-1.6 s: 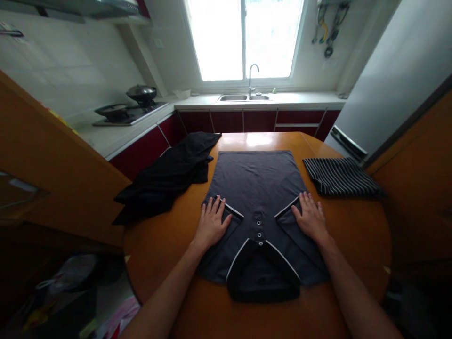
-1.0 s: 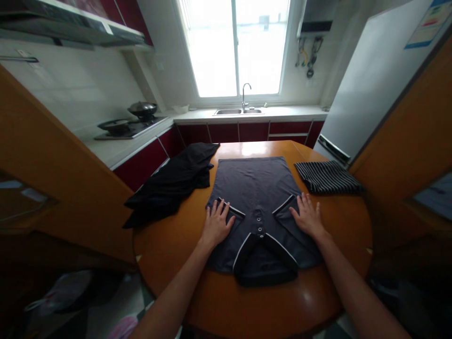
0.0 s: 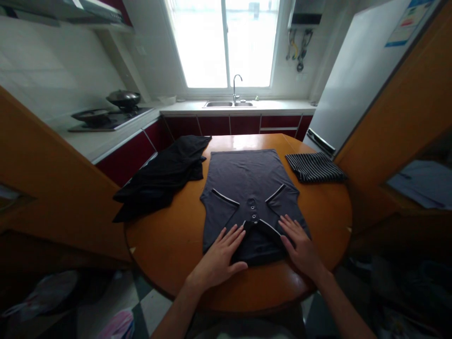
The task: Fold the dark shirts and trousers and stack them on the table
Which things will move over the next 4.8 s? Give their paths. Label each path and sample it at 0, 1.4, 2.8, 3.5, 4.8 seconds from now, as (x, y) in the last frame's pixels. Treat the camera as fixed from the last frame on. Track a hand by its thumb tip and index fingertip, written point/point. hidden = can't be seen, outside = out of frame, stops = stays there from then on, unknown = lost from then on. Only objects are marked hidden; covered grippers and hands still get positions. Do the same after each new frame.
left hand: (244, 262)/(247, 231) (221, 266)/(235, 257) (242, 258)/(241, 232) (204, 259)/(204, 254) (205, 251)/(205, 257)
right hand: (283, 236)/(277, 221) (289, 264)/(275, 258) (269, 252)/(273, 228) (301, 251)/(302, 250) (301, 249)/(304, 253)

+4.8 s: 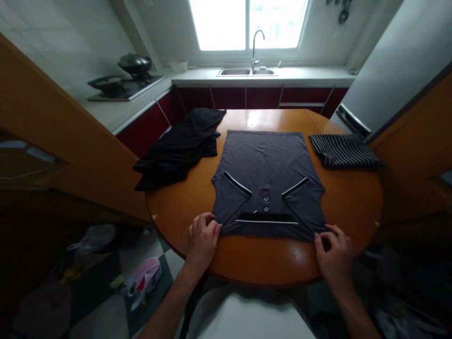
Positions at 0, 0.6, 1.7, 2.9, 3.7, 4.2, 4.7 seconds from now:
dark gray polo shirt: (266, 181) (266, 181) (266, 181) (267, 183) (262, 196) (260, 184) (260, 179)
left hand: (218, 225)/(217, 230) (263, 235)/(265, 213) (209, 237)/(228, 224) (211, 232)/(219, 229) (197, 228)/(197, 233) (219, 175)/(217, 180) (220, 168)/(218, 171)
right hand: (316, 235)/(318, 239) (270, 233)/(273, 212) (320, 241)/(315, 222) (330, 245)/(319, 238) (343, 238)/(337, 239) (306, 179)/(307, 185) (300, 171)/(301, 175)

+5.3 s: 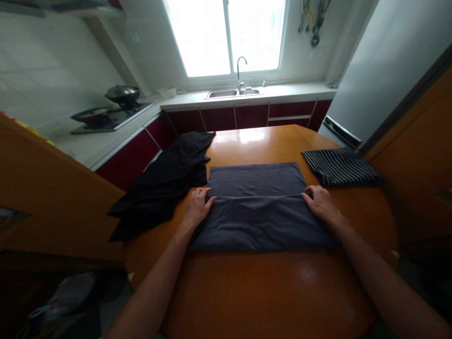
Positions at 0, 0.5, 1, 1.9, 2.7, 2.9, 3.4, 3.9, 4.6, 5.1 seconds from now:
dark gray polo shirt: (258, 205) (259, 205) (259, 205) (259, 212) (261, 225) (262, 224) (262, 224) (262, 223) (262, 223) (263, 229)
left hand: (215, 197)/(212, 192) (249, 218)/(249, 201) (230, 224)/(230, 205) (194, 262)/(205, 251) (216, 211)/(213, 213) (216, 213)/(213, 215) (214, 210)/(212, 214) (214, 208)/(214, 205) (200, 272)/(195, 269) (194, 266)/(194, 251)
right hand: (302, 193)/(303, 193) (273, 213)/(276, 197) (292, 212)/(293, 196) (336, 256)/(326, 253) (308, 211)/(309, 212) (308, 210)/(311, 212) (309, 209)/(311, 212) (308, 205)/(307, 205) (339, 262)/(341, 265) (342, 255)/(340, 248)

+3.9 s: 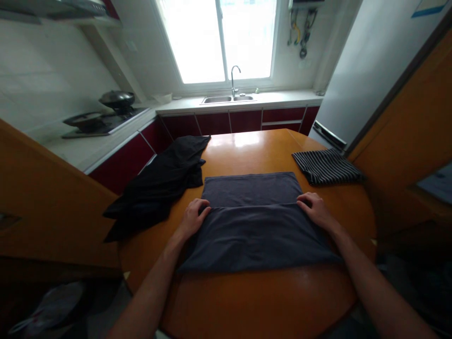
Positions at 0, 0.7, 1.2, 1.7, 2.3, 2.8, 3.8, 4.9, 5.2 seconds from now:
dark gray polo shirt: (255, 219) (255, 219) (256, 224) (256, 223) (256, 223) (256, 223) (256, 221) (258, 243) (258, 241)
left hand: (209, 206)/(209, 204) (196, 266)/(190, 265) (190, 260)/(190, 247) (236, 225)/(232, 207) (228, 237)/(228, 219) (217, 247)/(218, 225) (211, 184)/(211, 178) (180, 260)/(189, 255) (184, 268)/(190, 265)
right hand: (297, 201)/(297, 202) (324, 251)/(327, 255) (326, 244)/(326, 238) (276, 220)/(279, 204) (280, 230)/(279, 211) (302, 225)/(302, 211) (282, 173)/(286, 170) (334, 243)/(329, 239) (337, 250)/(327, 244)

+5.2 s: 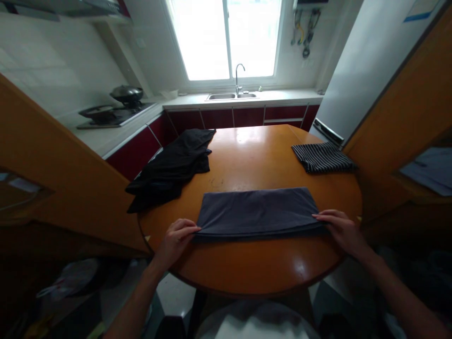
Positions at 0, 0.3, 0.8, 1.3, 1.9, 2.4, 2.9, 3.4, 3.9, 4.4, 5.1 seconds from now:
left hand: (196, 231)/(200, 231) (195, 232)/(201, 232) (214, 210)/(219, 204) (257, 205)/(257, 191) (229, 205)/(224, 191) (250, 223)/(251, 206) (242, 221)/(244, 205) (249, 201)/(249, 190) (224, 203)/(215, 192) (207, 200)/(204, 194) (211, 215)/(211, 205)
right hand: (325, 221)/(317, 217) (325, 224)/(316, 221) (306, 205)/(296, 200) (260, 201)/(261, 188) (287, 196)/(294, 184) (264, 221)/(266, 205) (261, 208)/(260, 194) (251, 199)/(254, 187) (285, 191)/(291, 184) (258, 198)/(260, 186) (242, 210)/(243, 196)

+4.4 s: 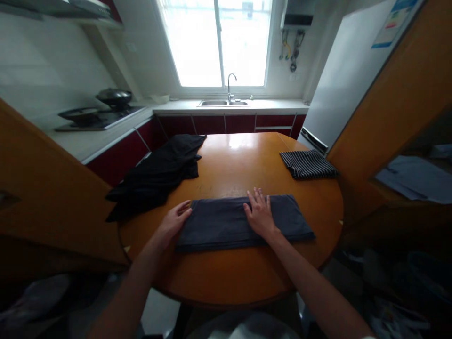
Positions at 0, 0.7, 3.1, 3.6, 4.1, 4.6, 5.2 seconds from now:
dark gray polo shirt: (240, 222) (244, 222) (283, 217) (281, 216) stops
left hand: (195, 208)/(192, 201) (198, 223)/(198, 213) (249, 208)/(253, 199) (256, 192)/(254, 197) (256, 193)/(256, 194) (273, 215)/(274, 199) (265, 210)/(270, 197)
right hand: (246, 204)/(248, 192) (230, 217)/(232, 203) (295, 205)/(293, 205) (299, 205)/(293, 204) (299, 210)/(297, 212) (303, 210)/(302, 212) (274, 203)/(277, 192)

